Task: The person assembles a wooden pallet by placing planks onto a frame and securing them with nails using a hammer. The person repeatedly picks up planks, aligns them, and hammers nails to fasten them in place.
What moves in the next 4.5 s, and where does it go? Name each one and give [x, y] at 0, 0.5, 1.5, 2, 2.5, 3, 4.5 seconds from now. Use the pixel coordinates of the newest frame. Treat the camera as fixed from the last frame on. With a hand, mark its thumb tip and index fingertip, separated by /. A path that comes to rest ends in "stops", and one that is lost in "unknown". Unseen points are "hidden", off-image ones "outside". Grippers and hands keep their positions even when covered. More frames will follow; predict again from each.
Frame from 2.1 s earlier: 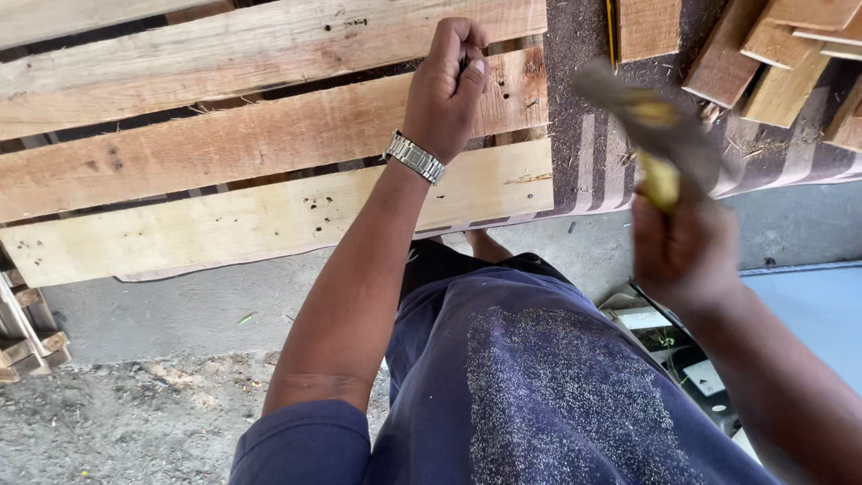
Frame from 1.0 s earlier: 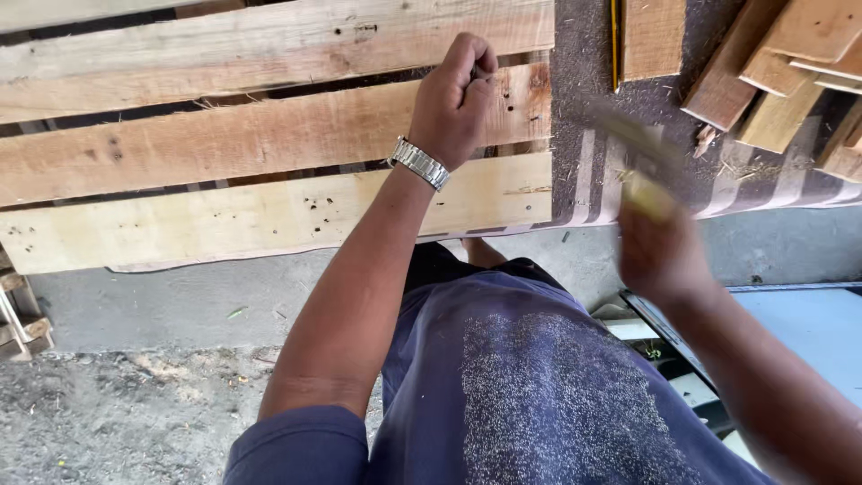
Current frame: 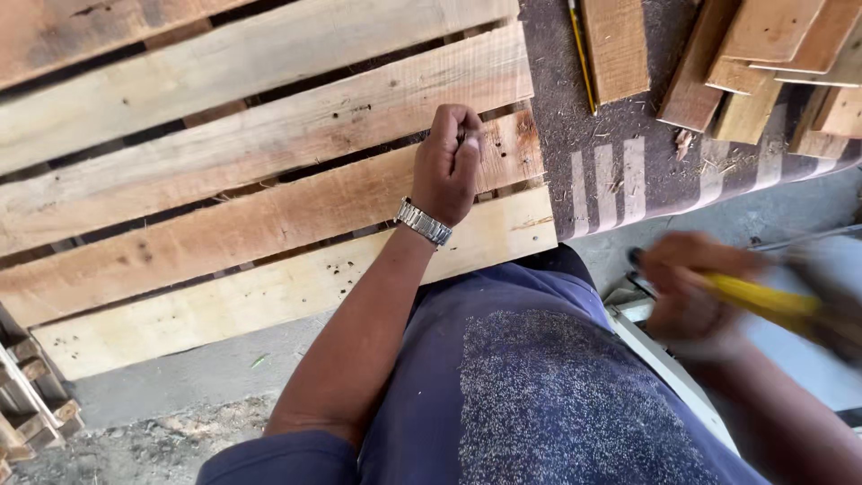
claw hammer with yellow and black handle: [757, 299] [581, 209] [591, 118] [572, 114] [609, 115] [604, 133] [606, 149]
handful of dark nails: [461, 135] [463, 130] [460, 250] [464, 86] hidden hidden hidden
left hand: [468, 139]/[473, 132] [466, 133]/[472, 114] [469, 248]/[474, 248] [502, 82]/[500, 69] [504, 87]/[506, 79] [508, 77]/[505, 74] [500, 91]/[500, 81]
right hand: [612, 264]/[634, 242] [579, 229]/[593, 238] [589, 146]/[586, 156] [580, 140]/[587, 158] [611, 151]/[606, 147] [608, 167]/[609, 144] [601, 177]/[609, 185]

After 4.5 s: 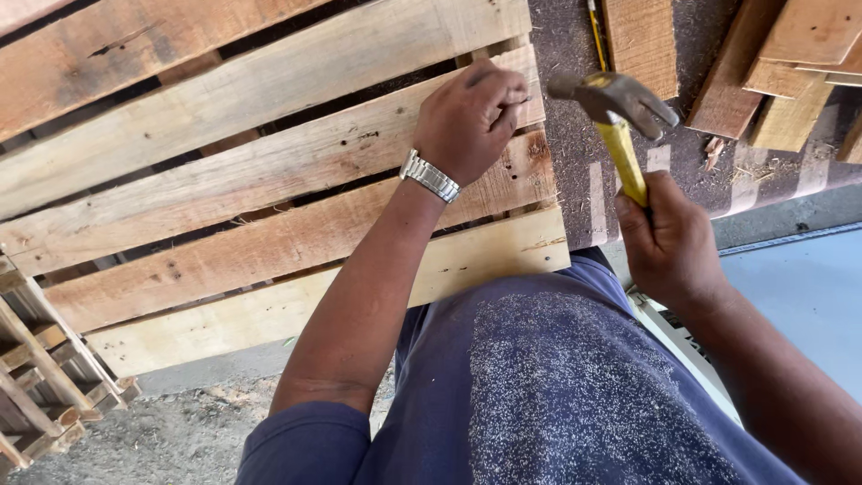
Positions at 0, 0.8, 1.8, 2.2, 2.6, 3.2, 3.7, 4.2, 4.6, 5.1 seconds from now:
claw hammer with yellow and black handle: [626, 166] [601, 158] [602, 163] [630, 157] [619, 145] [605, 160] [688, 139] [630, 154] [641, 117] [628, 83]
left hand: [514, 104]/[513, 94] [479, 144]/[480, 75] [481, 142]/[485, 77] [481, 143]/[482, 79] [484, 140]/[485, 75] [487, 142]/[484, 72] [486, 145]/[482, 75] [482, 113]/[467, 55] [416, 26]/[421, 6] [422, 34]/[424, 34]
right hand: [620, 196]/[628, 203] [606, 184]/[618, 194] [605, 189]/[615, 198] [636, 196]/[643, 203] [633, 186]/[644, 198] [664, 187]/[663, 194] [645, 194]/[650, 195] [625, 179]/[633, 167] [629, 153]/[630, 166] [620, 116]/[622, 134]

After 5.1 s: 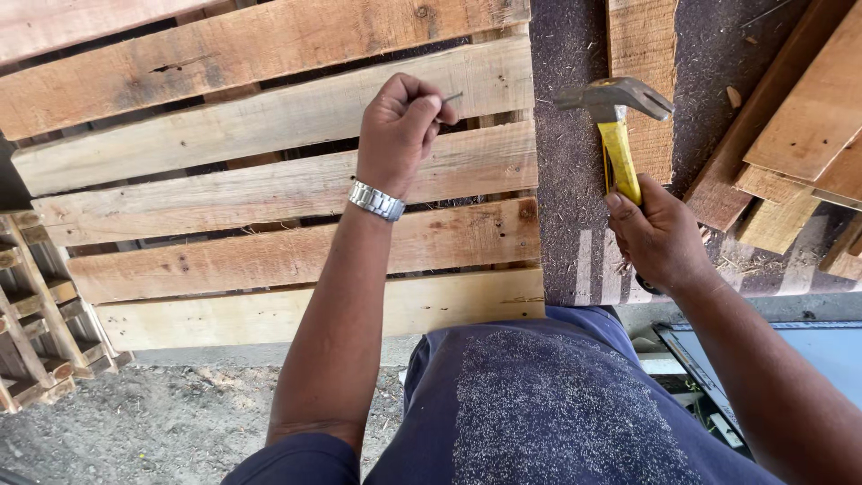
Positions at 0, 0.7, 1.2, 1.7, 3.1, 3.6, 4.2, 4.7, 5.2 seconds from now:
claw hammer with yellow and black handle: [624, 168] [585, 198] [542, 233] [645, 158] [597, 118] [648, 131] [626, 109] [613, 106] [592, 176]
handful of dark nails: [434, 116] [501, 249] [515, 287] hidden hidden hidden hidden hidden hidden
single steel nail: [451, 97] [539, 241] [510, 156] [480, 73] [509, 60] stops
left hand: [440, 99]/[443, 99] [517, 221]/[523, 242] [532, 254]/[551, 258] [496, 78]/[500, 71] [516, 67]/[513, 62] [517, 67]/[513, 60] [481, 110]/[461, 63] [478, 106]/[461, 67] [474, 115]/[456, 70]
right hand: [612, 197]/[613, 213] [563, 243]/[554, 242] [548, 277]/[542, 260] [621, 203]/[616, 184] [610, 155]/[617, 141] [628, 161]/[634, 151] [628, 152]/[634, 143] [620, 158]/[621, 171] [593, 190]/[578, 212]

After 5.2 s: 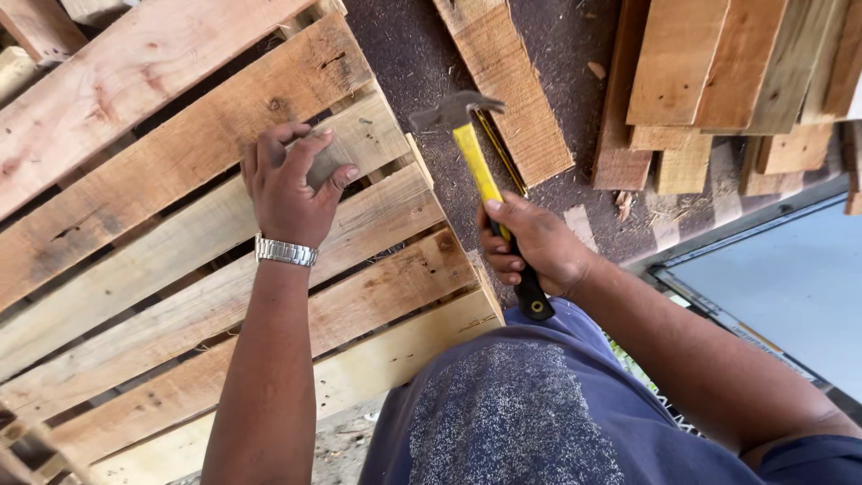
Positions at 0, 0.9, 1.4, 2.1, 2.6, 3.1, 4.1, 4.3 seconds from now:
claw hammer with yellow and black handle: [488, 189] [482, 133] [490, 107] [475, 119] [634, 87] [472, 118] [491, 152] [485, 160]
handful of dark nails: hidden hidden hidden hidden hidden hidden [403, 206] [427, 202]
left hand: [363, 170]/[328, 138] [371, 172]/[321, 130] [379, 170]/[325, 120] [375, 168]/[317, 109] [381, 167]/[326, 117] [383, 171]/[316, 109] [405, 205]/[391, 178] [441, 206]/[426, 180]
right hand: [494, 201]/[489, 225] [510, 179]/[520, 182] [529, 152]/[543, 162] [513, 143]/[529, 174] [558, 146]/[555, 156] [501, 152]/[514, 158] [475, 202]/[486, 199] [462, 220]/[470, 210]

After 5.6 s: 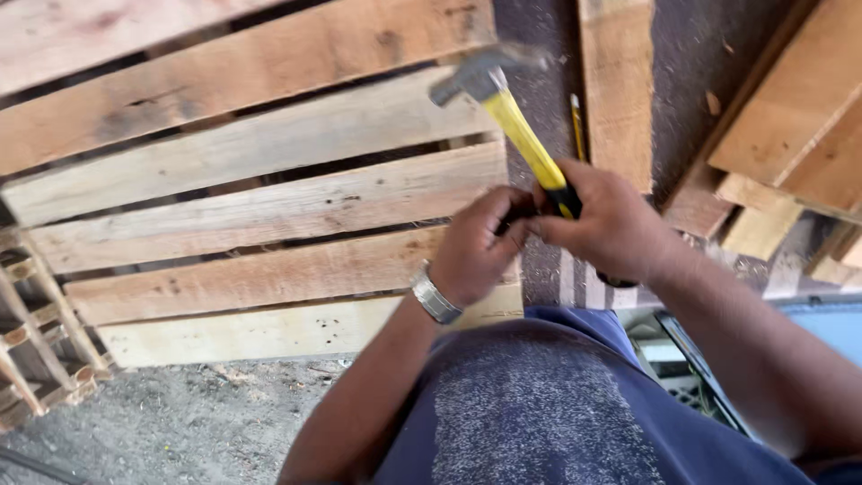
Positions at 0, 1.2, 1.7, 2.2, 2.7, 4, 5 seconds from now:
claw hammer with yellow and black handle: [536, 159] [565, 132] [586, 66] [547, 19] [612, 65] outside [576, 48]
single steel nail: [525, 220] outside outside outside [457, 1] [457, 1] hidden
left hand: [531, 225]/[532, 210] outside outside outside [429, 55]/[420, 19] [439, 54]/[421, 10] [413, 68]/[402, 22]
right hand: [536, 222]/[541, 206] [561, 159]/[559, 173] [595, 114]/[595, 108] [560, 57]/[571, 34] [615, 99]/[606, 90] [586, 20]/[601, 27] [610, 131]/[612, 94]

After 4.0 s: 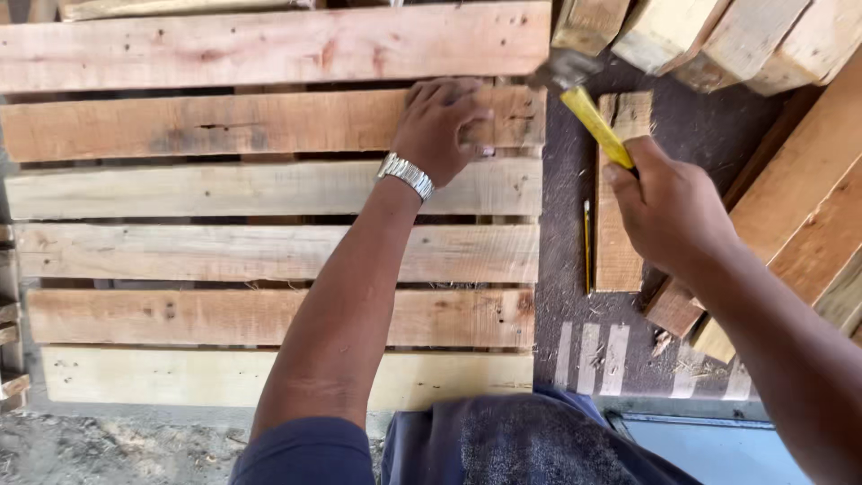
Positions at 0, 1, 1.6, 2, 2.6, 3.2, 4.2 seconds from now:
claw hammer with yellow and black handle: [602, 132] [589, 173] [596, 195] hidden hidden [385, 290] [198, 369]
left hand: [488, 154]/[483, 120] [464, 159]/[467, 124] [496, 336]/[498, 317] [496, 271]/[507, 266] [162, 356]/[170, 339] [33, 322]/[32, 312] outside
right hand: [625, 160]/[632, 167] [619, 241]/[624, 214] [531, 317]/[535, 309] [540, 275]/[550, 268] [531, 296]/[535, 295] [335, 344]/[337, 332] [121, 409]/[143, 386]

